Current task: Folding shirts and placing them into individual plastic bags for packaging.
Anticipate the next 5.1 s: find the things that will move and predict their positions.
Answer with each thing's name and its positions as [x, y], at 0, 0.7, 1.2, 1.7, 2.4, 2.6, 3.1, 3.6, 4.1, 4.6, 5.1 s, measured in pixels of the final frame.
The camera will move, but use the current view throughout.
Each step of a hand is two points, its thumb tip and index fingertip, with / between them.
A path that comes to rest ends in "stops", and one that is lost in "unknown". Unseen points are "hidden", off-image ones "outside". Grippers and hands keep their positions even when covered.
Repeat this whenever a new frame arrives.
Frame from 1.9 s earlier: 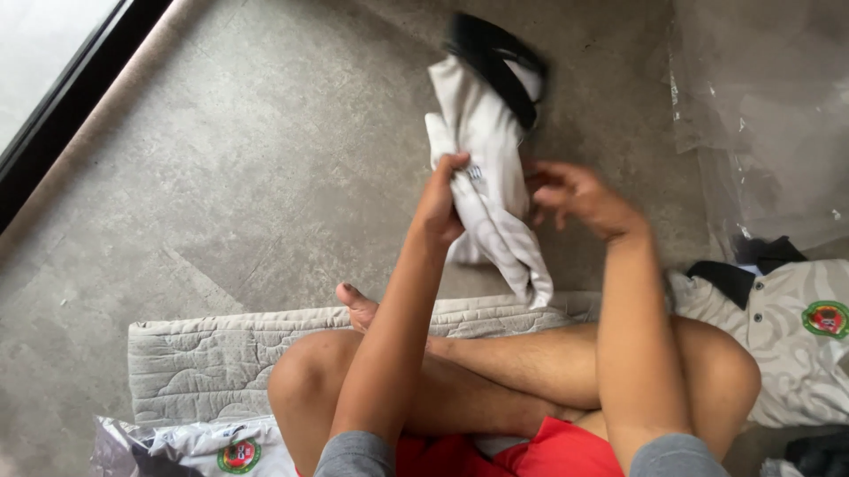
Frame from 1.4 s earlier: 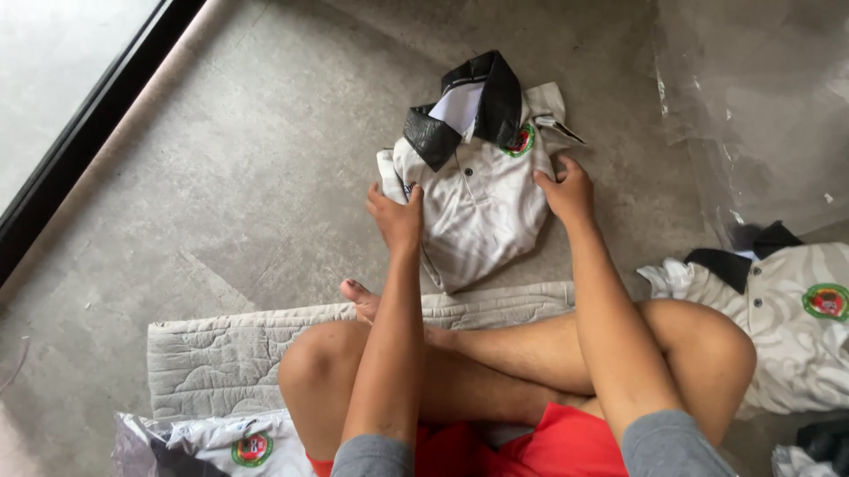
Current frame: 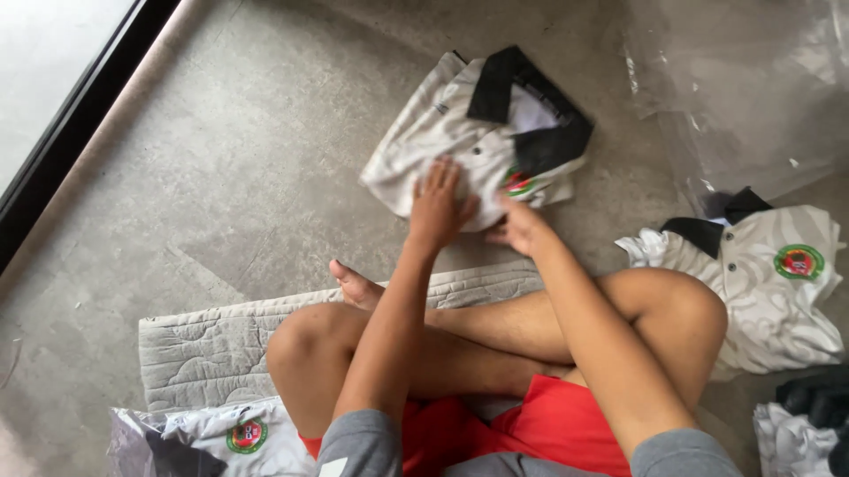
white polo shirt with black collar: [475, 143] [443, 174] [422, 188] [392, 221] [413, 200] [406, 197] [413, 200] [418, 199] [424, 189] [428, 184] [440, 184]
left hand: [474, 201]/[459, 165] [459, 262]/[442, 223] [480, 250]/[444, 202] [394, 222]/[390, 243] [362, 244]/[367, 258] [363, 220]/[360, 236] [357, 247]/[346, 265] [363, 242]/[348, 261] [353, 238]/[341, 249] [402, 214]/[356, 201] [457, 230]/[440, 231]
right hand: [495, 189]/[496, 201] [525, 202]/[550, 192] [515, 185]/[527, 178] [317, 281]/[311, 261] [533, 230]/[551, 193] [532, 270]/[546, 233] [594, 203]/[590, 198] [533, 269]/[553, 233] [605, 187]/[603, 184] [609, 191]/[618, 184] [646, 169]/[630, 154]

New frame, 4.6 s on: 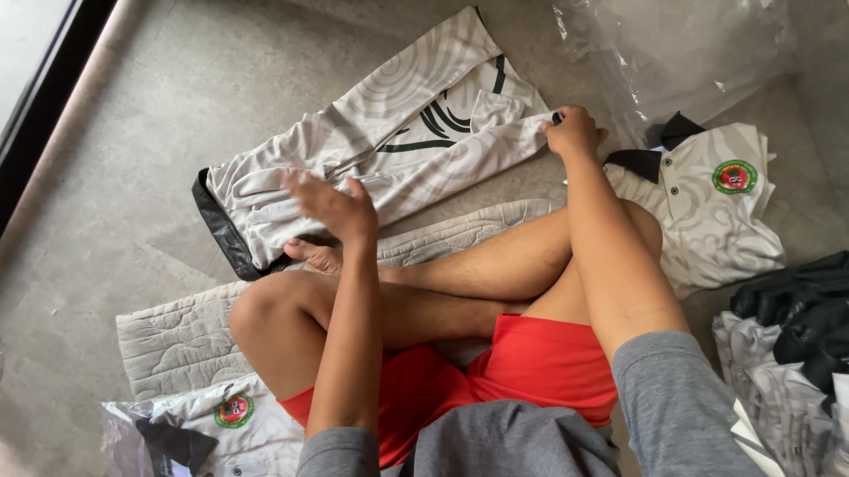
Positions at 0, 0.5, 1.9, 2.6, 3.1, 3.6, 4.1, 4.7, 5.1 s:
white polo shirt with black collar: [375, 148] [384, 145] [392, 145] [386, 151] [379, 145] [381, 150] [382, 145] [363, 159] [375, 154]
left hand: [350, 178]/[301, 170] [407, 186]/[392, 191] [347, 167]/[318, 164] [376, 166]/[369, 172] [335, 153]/[307, 140] [325, 168]/[289, 162] [395, 164]/[376, 138] [401, 177]/[390, 163] [430, 160]/[427, 138]
right hand: [548, 124]/[556, 117] [579, 96]/[563, 86] [497, 141]/[499, 122] [549, 106]/[557, 102] [475, 129]/[476, 91] [494, 126]/[498, 92] [491, 118]/[504, 86] [529, 123]/[526, 116] [518, 102]/[536, 84]

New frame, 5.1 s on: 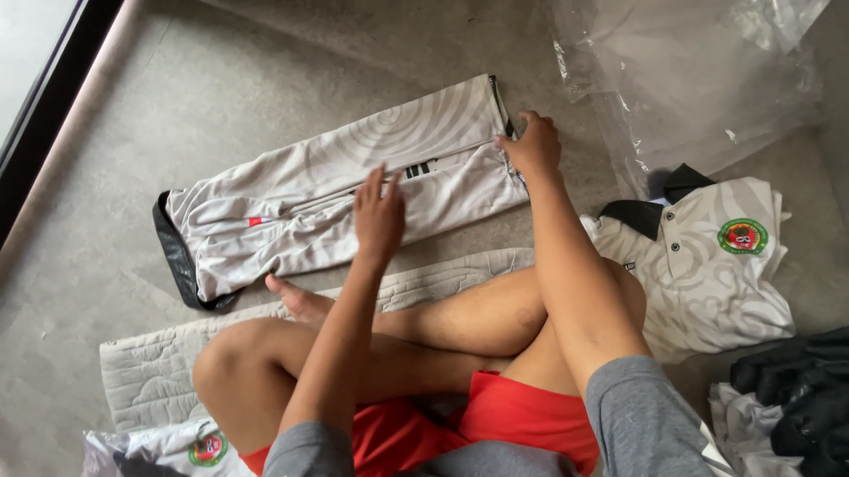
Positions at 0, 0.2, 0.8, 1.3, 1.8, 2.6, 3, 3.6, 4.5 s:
white polo shirt with black collar: [345, 188] [346, 185] [353, 185] [349, 181] [345, 185] [324, 184] [306, 192] [291, 194] [314, 205]
left hand: [402, 196]/[399, 174] [454, 173]/[455, 144] [444, 168]/[433, 148] [458, 168]/[446, 140] [492, 140]/[486, 126] [447, 128]/[452, 126] [395, 192]/[367, 182] [409, 225]/[385, 215] [460, 156]/[443, 155]
right hand: [500, 138]/[523, 118] [498, 141]/[518, 123] [516, 141]/[526, 125] [499, 147]/[511, 139] [503, 154]/[510, 140] [459, 153]/[457, 142] [412, 172]/[405, 155] [430, 164]/[433, 150] [453, 173]/[458, 165]

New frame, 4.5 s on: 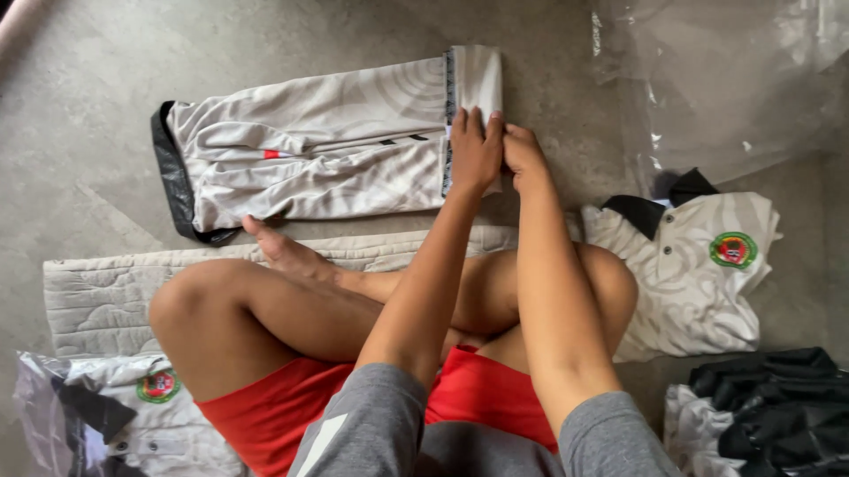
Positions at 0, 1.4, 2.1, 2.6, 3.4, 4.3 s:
white polo shirt with black collar: [334, 143] [367, 158] [387, 125] [398, 132] [379, 112] [384, 118]
left hand: [500, 116]/[477, 114] [333, 173]/[310, 175] [371, 179]/[342, 180] [306, 111]/[288, 101] [302, 70]/[299, 77] [311, 82]/[273, 67]
right hand: [487, 133]/[491, 127] [435, 174]/[448, 164] [454, 172]/[469, 143] [456, 145]/[476, 121] [417, 26]/[428, 22] [446, 86]/[471, 61]

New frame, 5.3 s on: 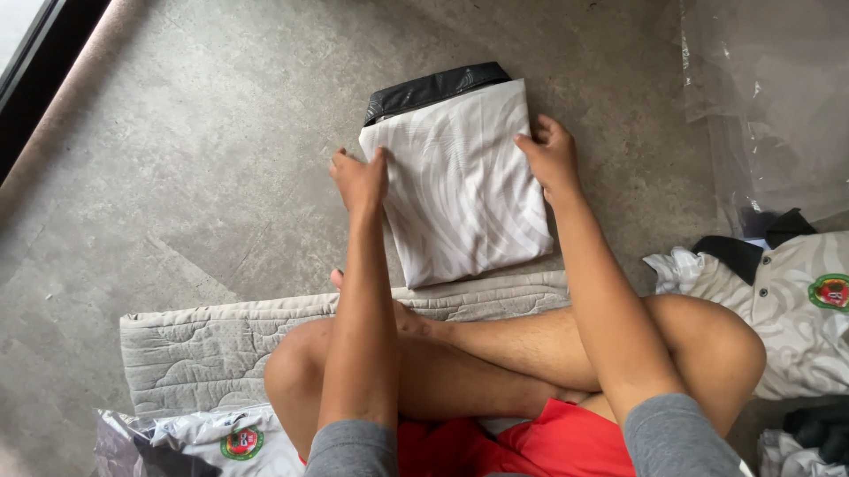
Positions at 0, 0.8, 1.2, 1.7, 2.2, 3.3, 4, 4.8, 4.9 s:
white polo shirt with black collar: [455, 179] [462, 186] [460, 186] [465, 192] [504, 81] [470, 164] [473, 161] [467, 165] [467, 164]
left hand: [385, 153]/[346, 152] [404, 148]/[389, 145] [400, 144]/[389, 146] [401, 159]/[397, 157] [412, 123]/[413, 112] [414, 198]/[392, 199] [409, 188]/[399, 190] [412, 189]/[389, 195] [430, 197]/[390, 196]
right hand: [514, 134]/[541, 121] [505, 123]/[513, 119] [503, 125]/[513, 119] [514, 139]/[523, 129] [595, 95]/[596, 81] [524, 212]/[548, 190] [544, 189]/[549, 184] [526, 217]/[550, 204] [524, 221]/[549, 210]

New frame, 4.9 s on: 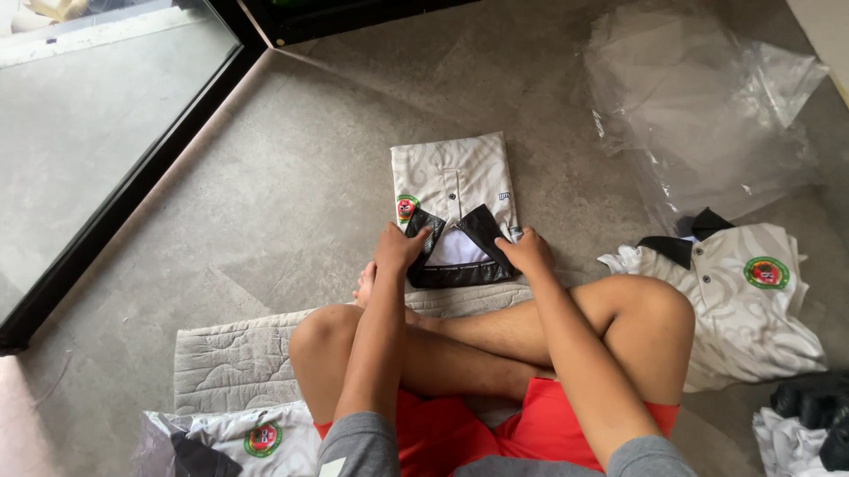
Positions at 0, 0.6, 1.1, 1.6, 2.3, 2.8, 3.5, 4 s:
white polo shirt with black collar: [455, 209] [438, 213] stops
clear plastic bag: [696, 122] [696, 122] [696, 122] [700, 191] [689, 176] [664, 176] [605, 152] [431, 210]
left hand: [427, 230]/[399, 236] [486, 216]/[472, 200] [664, 234]/[659, 232] [653, 229]/[654, 233] [635, 222]/[634, 230] [629, 220]/[620, 235] [506, 196]/[507, 203] [367, 256]/[348, 231]
right hand: [499, 242]/[521, 239] [582, 209]/[596, 204] [676, 247]/[706, 232] [688, 236]/[696, 234] [784, 223]/[831, 211] [761, 235]/[763, 229] [659, 230]/[656, 228] [512, 254]/[509, 247]

